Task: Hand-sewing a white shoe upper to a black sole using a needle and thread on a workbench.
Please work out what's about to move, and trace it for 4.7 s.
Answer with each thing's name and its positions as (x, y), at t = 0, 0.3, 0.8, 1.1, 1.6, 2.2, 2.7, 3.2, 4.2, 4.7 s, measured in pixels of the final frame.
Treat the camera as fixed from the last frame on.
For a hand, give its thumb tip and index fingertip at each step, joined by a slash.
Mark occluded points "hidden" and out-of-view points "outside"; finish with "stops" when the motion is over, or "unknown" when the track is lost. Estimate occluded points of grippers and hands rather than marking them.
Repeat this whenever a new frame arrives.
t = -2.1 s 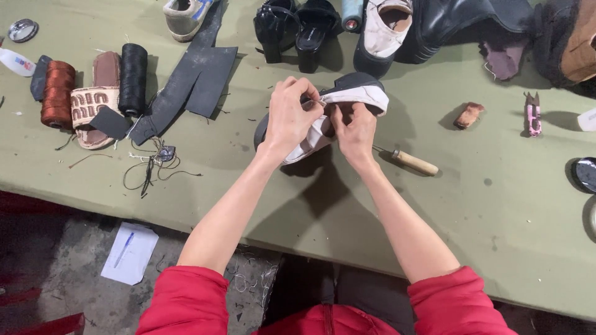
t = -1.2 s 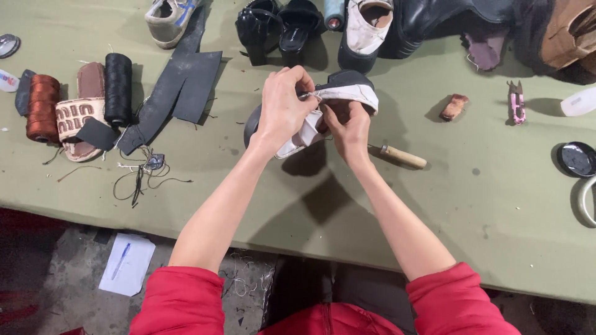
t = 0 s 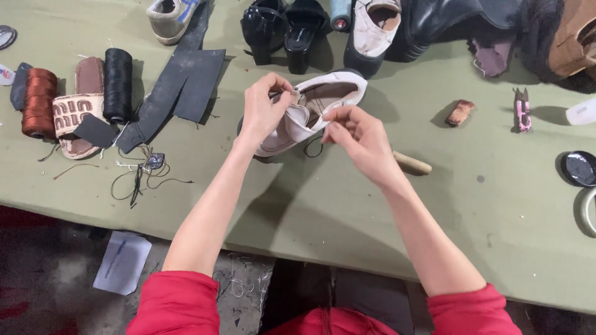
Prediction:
white loafer with black sole: (304, 114) (301, 106) (301, 106) (300, 105) (296, 106) (304, 110) (316, 122) (317, 123) (319, 121) (313, 124)
black sewing thread: (314, 146) (311, 137) (311, 137) (311, 137) (311, 137) hidden hidden hidden (314, 92) (302, 92)
left hand: (289, 96)/(293, 91) (295, 107)/(288, 95) (282, 103)/(278, 107) (281, 103)/(276, 96) (288, 99)/(282, 83) (295, 103)/(293, 92) (307, 98)/(313, 82) (315, 95)/(312, 96) (293, 85)/(298, 90) (272, 87)/(271, 93)
right hand: (333, 125)/(324, 117) (370, 209)/(341, 250) (332, 232)/(329, 224) (325, 160)/(326, 150) (300, 96)/(305, 86) (315, 100)/(321, 99) (328, 123)/(336, 122) (330, 125)/(336, 125) (340, 123)/(343, 125) (328, 94)/(327, 92)

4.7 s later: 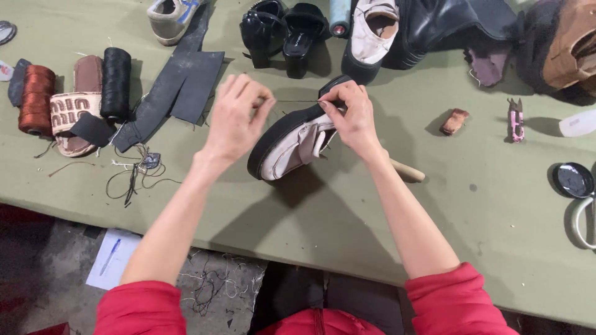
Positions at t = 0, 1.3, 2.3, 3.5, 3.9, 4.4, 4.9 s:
black sewing thread: (296, 100) (299, 94) (213, 104) (312, 93) (308, 95) (293, 95) (261, 97)
left hand: (266, 95)/(264, 102) (282, 88)/(276, 91) (110, 110)/(111, 112) (307, 98)/(311, 78) (299, 98)/(304, 98) (270, 95)/(265, 102) (202, 100)/(202, 105)

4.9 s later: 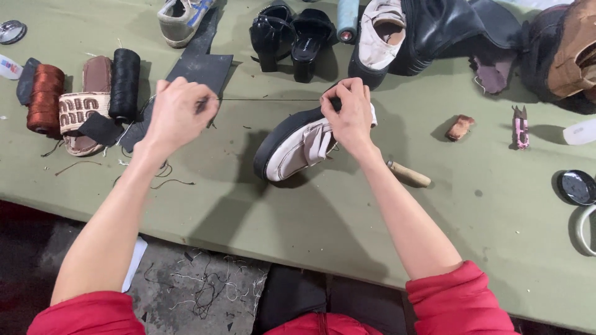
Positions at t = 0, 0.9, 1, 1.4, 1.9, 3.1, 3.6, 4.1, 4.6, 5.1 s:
black sewing thread: (270, 100) (272, 92) (272, 98) (257, 135) (322, 95) (266, 134) (249, 147) (242, 162) (244, 161) (326, 88)
left hand: (212, 101)/(211, 106) (186, 65)/(185, 69) (191, 74)/(188, 79) (197, 143)/(199, 145) (320, 105)/(321, 100) (240, 145)/(244, 149) (209, 172)/(210, 176) (205, 191)/(207, 195) (182, 208)/(191, 195) (320, 95)/(323, 90)
right hand: (324, 100)/(326, 103) (324, 104)/(320, 100) (326, 105)/(322, 102) (324, 107)/(325, 103) (328, 101)/(323, 99) (316, 101)/(317, 99) (313, 98)/(318, 100) (310, 97)/(317, 103) (309, 95)/(318, 102) (351, 66)/(332, 78)

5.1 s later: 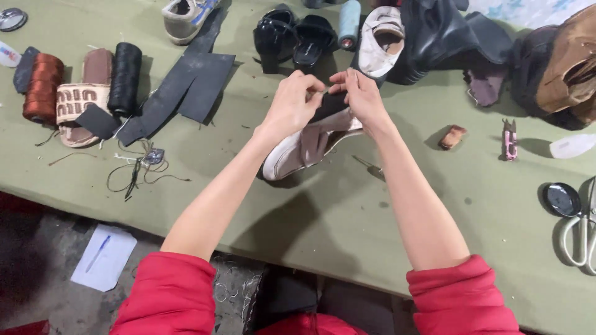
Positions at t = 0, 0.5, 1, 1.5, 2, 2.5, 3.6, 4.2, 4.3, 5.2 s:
black sewing thread: (325, 91) (319, 108) (316, 108) (309, 108) (293, 109) (267, 120) (241, 156) (314, 99) (313, 101) hidden
left hand: (319, 97)/(322, 92) (319, 112)/(320, 109) (309, 112)/(309, 114) (298, 109)/(300, 113) (277, 112)/(276, 116) (241, 131)/(241, 134) (292, 111)/(295, 103) (313, 101)/(314, 101) (312, 101)/(312, 103) (296, 107)/(309, 103)
right hand: (351, 70)/(331, 81) (355, 79)/(338, 81) (346, 90)/(333, 83) (322, 105)/(321, 101) (317, 105)/(318, 101) (319, 104)/(318, 102) (341, 94)/(328, 88) (341, 94)/(328, 89) (341, 94)/(327, 89) (330, 98)/(322, 93)

